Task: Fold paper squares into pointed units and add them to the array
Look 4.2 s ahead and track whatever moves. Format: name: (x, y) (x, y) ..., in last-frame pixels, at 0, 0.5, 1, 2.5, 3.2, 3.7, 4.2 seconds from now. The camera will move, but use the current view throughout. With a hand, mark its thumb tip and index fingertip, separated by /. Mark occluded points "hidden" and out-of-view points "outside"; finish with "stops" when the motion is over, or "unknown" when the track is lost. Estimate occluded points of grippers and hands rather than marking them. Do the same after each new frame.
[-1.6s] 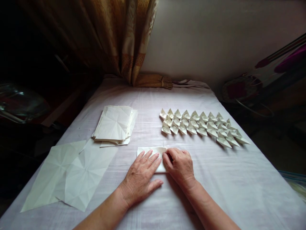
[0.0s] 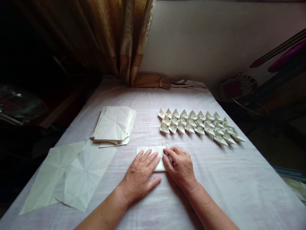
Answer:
left hand: (158, 178)/(161, 159) (160, 178)/(161, 159) (159, 177)/(161, 159) (132, 193)/(142, 174) (125, 193)/(138, 174) (157, 175)/(158, 172) (155, 169)/(155, 173)
right hand: (166, 155)/(163, 151) (163, 164)/(163, 154) (171, 167)/(165, 155) (162, 186)/(158, 170) (173, 191)/(165, 171) (177, 173)/(171, 165) (189, 150)/(187, 151)

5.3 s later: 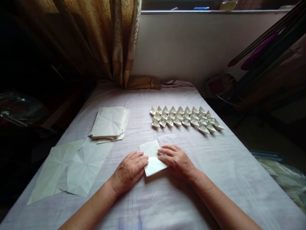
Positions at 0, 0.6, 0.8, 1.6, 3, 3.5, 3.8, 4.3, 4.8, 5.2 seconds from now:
folded white paper square: (153, 158) (149, 152) stops
left hand: (143, 167)/(148, 164) (141, 156)/(141, 142) (142, 157)/(146, 148) (153, 170)/(153, 153) (151, 170)/(154, 157) (150, 169)/(152, 156) (150, 171)/(152, 159) (137, 177)/(145, 162) (136, 178)/(144, 161) (137, 169)/(141, 150)
right hand: (164, 160)/(157, 159) (158, 148)/(159, 153) (158, 148)/(159, 153) (157, 147)/(158, 152) (157, 149)/(158, 151) (154, 153)/(158, 150) (161, 153)/(161, 151) (161, 153)/(161, 152) (148, 161)/(142, 160) (146, 168)/(142, 160)

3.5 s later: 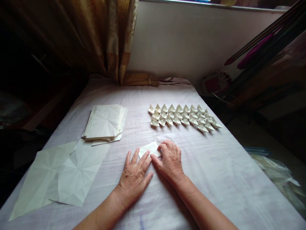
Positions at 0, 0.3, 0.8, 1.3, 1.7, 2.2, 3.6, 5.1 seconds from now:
left hand: (151, 171)/(153, 157) (151, 172)/(152, 160) (138, 180)/(146, 164) (136, 181)/(145, 163) (137, 171)/(140, 151) (138, 160)/(137, 144) (142, 163)/(145, 161) (146, 163)/(150, 159)
right hand: (155, 153)/(158, 150) (161, 153)/(162, 151) (161, 153)/(162, 152) (149, 163)/(143, 162) (147, 170)/(143, 162) (148, 177)/(143, 166) (155, 164)/(153, 165) (154, 155)/(154, 149)

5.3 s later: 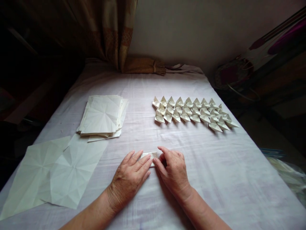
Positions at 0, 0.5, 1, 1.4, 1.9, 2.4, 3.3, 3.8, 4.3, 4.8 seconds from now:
folded white paper square: (151, 159) (150, 159) (150, 159) (149, 160) (150, 160) (150, 159) (147, 160) (150, 160) (151, 159) (149, 144)
left hand: (149, 169)/(153, 160) (150, 171)/(154, 161) (149, 170)/(154, 161) (148, 172)/(154, 162) (148, 176)/(152, 169) (144, 179)/(150, 169) (139, 180)/(146, 169) (141, 179)/(145, 170) (142, 168)/(145, 157) (140, 151)/(147, 144)
right hand: (157, 156)/(158, 149) (160, 162)/(155, 158) (159, 162)/(154, 155) (157, 162)/(154, 156) (162, 161)/(154, 155) (159, 162)/(153, 155) (153, 188)/(145, 167) (163, 183)/(154, 165) (160, 166)/(157, 157) (157, 151)/(154, 152)

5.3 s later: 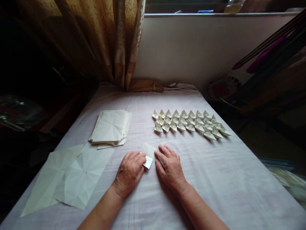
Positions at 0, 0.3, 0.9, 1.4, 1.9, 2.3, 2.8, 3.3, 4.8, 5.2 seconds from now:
left hand: (141, 164)/(148, 162) (144, 165)/(150, 162) (144, 163)/(149, 160) (143, 164)/(148, 162) (145, 163)/(149, 161) (146, 166)/(147, 164) (145, 163)/(147, 164) (146, 166)/(145, 169) (147, 160)/(143, 164) (147, 160)/(143, 164)
right hand: (159, 160)/(154, 153) (160, 160)/(154, 158) (155, 160)/(151, 160) (157, 161)/(155, 162) stops

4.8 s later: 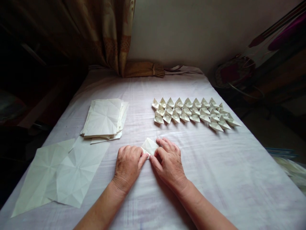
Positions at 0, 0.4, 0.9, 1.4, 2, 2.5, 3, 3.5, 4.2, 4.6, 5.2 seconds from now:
folded white paper square: (150, 148) (149, 149) (149, 148) (148, 149) (147, 150) (148, 150) (143, 158) (141, 157) (143, 158) (142, 157) (141, 156)
left hand: (146, 154)/(141, 159) (146, 154)/(141, 159) (145, 154)/(141, 159) (144, 154)/(142, 155) (139, 164)/(143, 159) (141, 158)/(144, 158) (135, 173)/(143, 168) (134, 173)/(143, 167) (135, 178)/(143, 170) stops
right hand: (153, 155)/(155, 158) (153, 156)/(154, 158) (153, 156)/(154, 158) (150, 156)/(153, 156) (150, 157)/(153, 156) (158, 157)/(151, 153) (149, 166)/(147, 167) (148, 157)/(148, 161) (150, 166)/(148, 165) (150, 159)/(150, 161) (146, 157)/(148, 158)

